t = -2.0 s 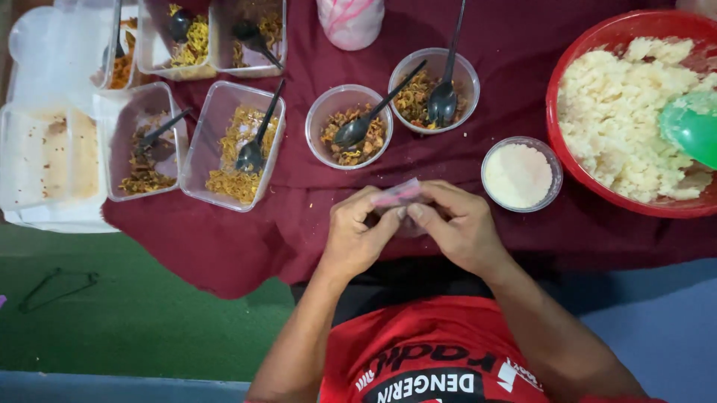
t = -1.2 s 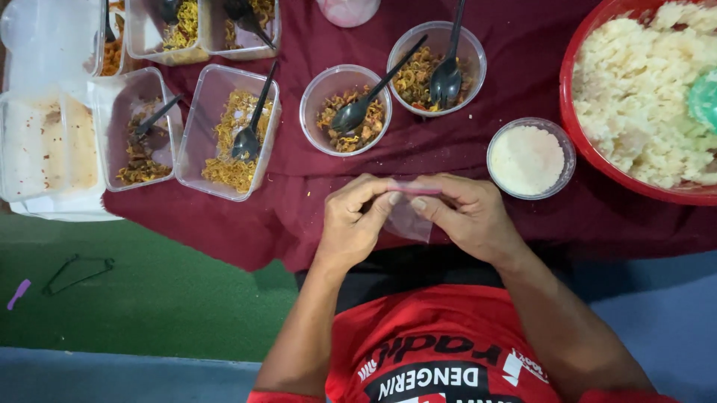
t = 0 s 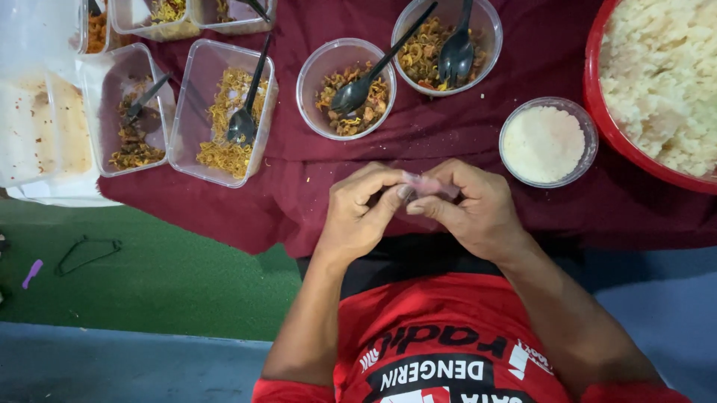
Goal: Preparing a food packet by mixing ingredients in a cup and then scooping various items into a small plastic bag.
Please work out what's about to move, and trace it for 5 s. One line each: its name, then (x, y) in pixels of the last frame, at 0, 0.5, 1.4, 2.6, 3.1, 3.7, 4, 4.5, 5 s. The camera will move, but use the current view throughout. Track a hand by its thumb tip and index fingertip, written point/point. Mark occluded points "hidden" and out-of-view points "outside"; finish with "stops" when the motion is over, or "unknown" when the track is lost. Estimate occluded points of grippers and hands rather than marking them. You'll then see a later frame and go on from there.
small clear zip bag with pink seal: (421, 187) (426, 193) (418, 200) (420, 194) (412, 191) (406, 187) (418, 188) (412, 190) (423, 173)
left hand: (408, 186)/(415, 181) (407, 185)/(410, 175) (403, 180)/(409, 183) (414, 187)/(411, 178) (404, 184)/(405, 179) (403, 186)/(409, 183) (399, 185)/(405, 182) (406, 182)/(409, 177) (417, 170)/(416, 150)
right hand: (413, 200)/(426, 193) (421, 191)/(427, 192) (409, 201)/(423, 199) (413, 192)/(424, 189) (420, 188)/(420, 186) (420, 184)/(416, 184) (429, 174)/(423, 174) (420, 172)/(418, 178) (429, 152)/(418, 158)

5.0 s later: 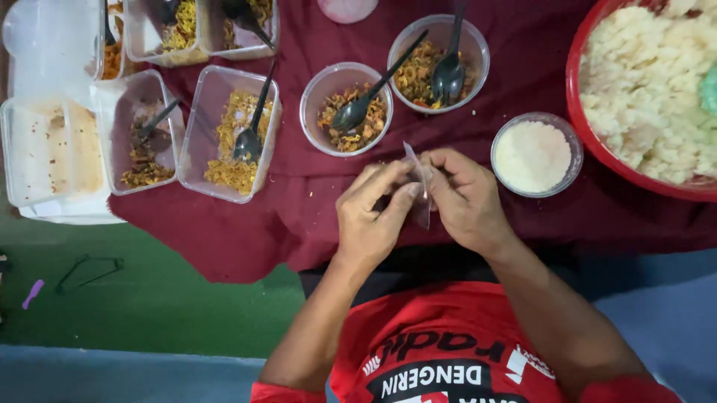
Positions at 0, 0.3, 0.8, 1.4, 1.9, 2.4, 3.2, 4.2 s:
small clear zip bag with pink seal: (420, 186) (414, 186) (408, 191) (408, 182) (405, 190) (408, 190) (405, 188) (424, 198)
left hand: (414, 183)/(412, 164) (412, 189)/(405, 173) (395, 179)/(399, 174) (400, 180)/(405, 175) (394, 179)/(402, 175) (393, 177)/(402, 175) (386, 179)/(395, 179) (408, 184)/(403, 174)
right hand: (426, 166)/(415, 172) (421, 176)/(410, 183) (408, 181)/(407, 177) (418, 178)/(413, 174) (412, 176)/(406, 171) (419, 175)/(412, 175) (428, 172)/(413, 170) (423, 180)/(417, 180)

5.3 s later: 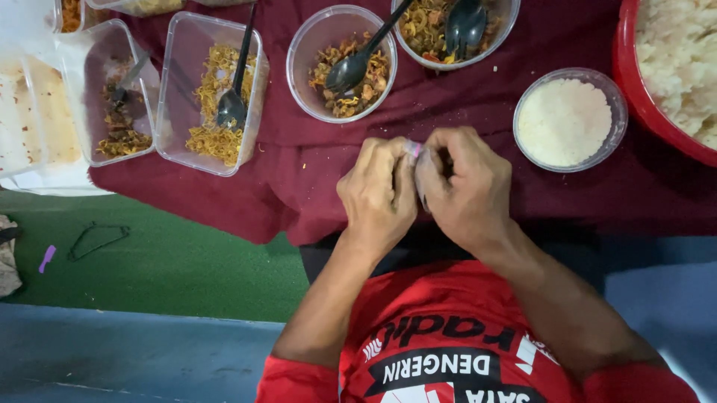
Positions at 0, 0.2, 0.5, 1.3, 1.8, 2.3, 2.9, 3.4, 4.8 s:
small clear zip bag with pink seal: (418, 170) (411, 173) (412, 178) (425, 164) (421, 162) (423, 162) (435, 166) (427, 161) (410, 161)
left hand: (406, 151)/(411, 154) (394, 153)/(401, 157) (397, 155)/(404, 156) (406, 146)/(411, 149) (408, 145)/(410, 149) (404, 146)/(406, 152) (390, 142)/(395, 126) (391, 145)/(402, 145) (399, 152)/(404, 156)
right hand: (434, 148)/(429, 152) (446, 136)/(428, 138) (412, 155)/(405, 150) (425, 147)/(431, 145) (430, 144)/(433, 149) (426, 144)/(431, 149) (433, 151)/(431, 157) (455, 139)/(436, 136) (424, 146)/(418, 150)

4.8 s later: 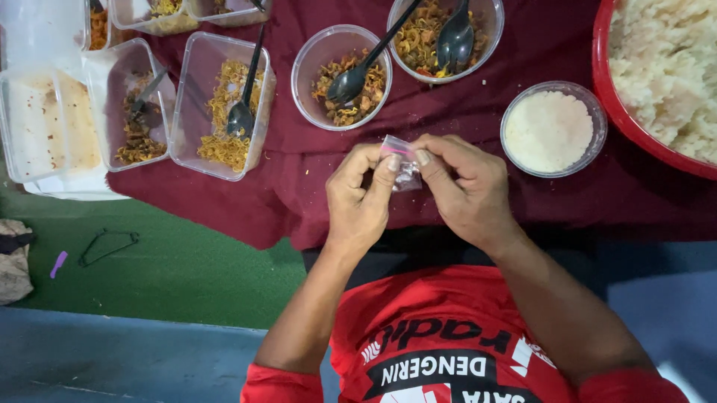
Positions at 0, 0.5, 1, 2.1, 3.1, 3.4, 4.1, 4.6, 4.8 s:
small clear zip bag with pink seal: (403, 165) (404, 178) (400, 179) (403, 181) (401, 132) (391, 139) stops
left hand: (393, 156)/(398, 160) (392, 157)/(401, 158) (395, 163)/(395, 161) (398, 163)/(397, 166) (413, 151)/(418, 139) (412, 160)/(413, 149) (405, 161)/(407, 144) (398, 156)/(406, 150) (408, 163)/(408, 150)
right hand: (416, 150)/(411, 154) (417, 160)/(416, 164) (415, 168)/(406, 172) (418, 164)/(406, 169) (431, 150)/(423, 149) (426, 154)/(422, 150) stops

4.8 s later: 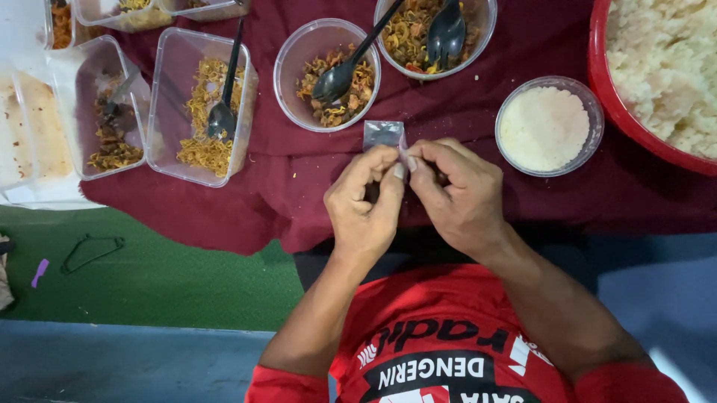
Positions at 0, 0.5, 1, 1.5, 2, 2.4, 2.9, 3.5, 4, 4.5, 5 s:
left hand: (400, 165)/(400, 152) (397, 160)/(401, 161) (393, 165)/(398, 172) (397, 164)/(393, 160) (387, 159)/(395, 160) (386, 161)/(394, 164) (388, 158)/(395, 164) (394, 161)/(396, 164) (391, 163)/(395, 164) (396, 158)/(399, 151) (392, 158)/(398, 151)

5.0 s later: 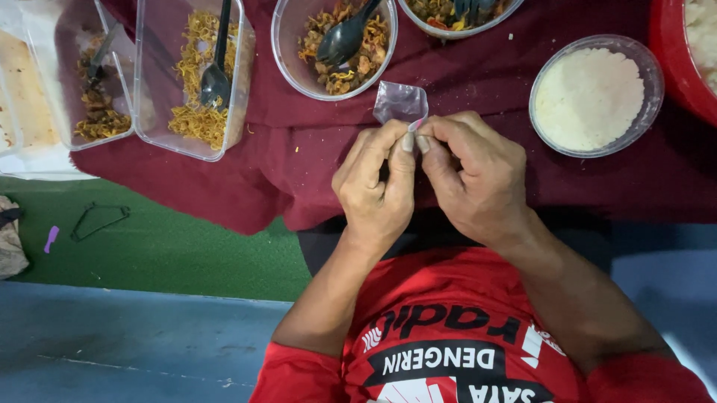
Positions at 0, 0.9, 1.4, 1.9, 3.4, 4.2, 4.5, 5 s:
small clear zip bag with pink seal: (402, 105) (417, 100) (407, 104) (416, 109) (415, 104) (419, 123) (421, 116) (420, 115)
left hand: (405, 133)/(411, 125) (405, 130)/(414, 129) (402, 135)/(413, 135) (416, 134)/(423, 135) (414, 122)/(423, 117) (409, 129)/(416, 128) stops
right hand: (429, 131)/(418, 135) (434, 133)/(426, 134) (425, 136)/(425, 129) (440, 125)/(434, 128) (433, 117)/(425, 112) (441, 123)/(429, 121) (444, 131)/(436, 123) (445, 131)/(436, 130)

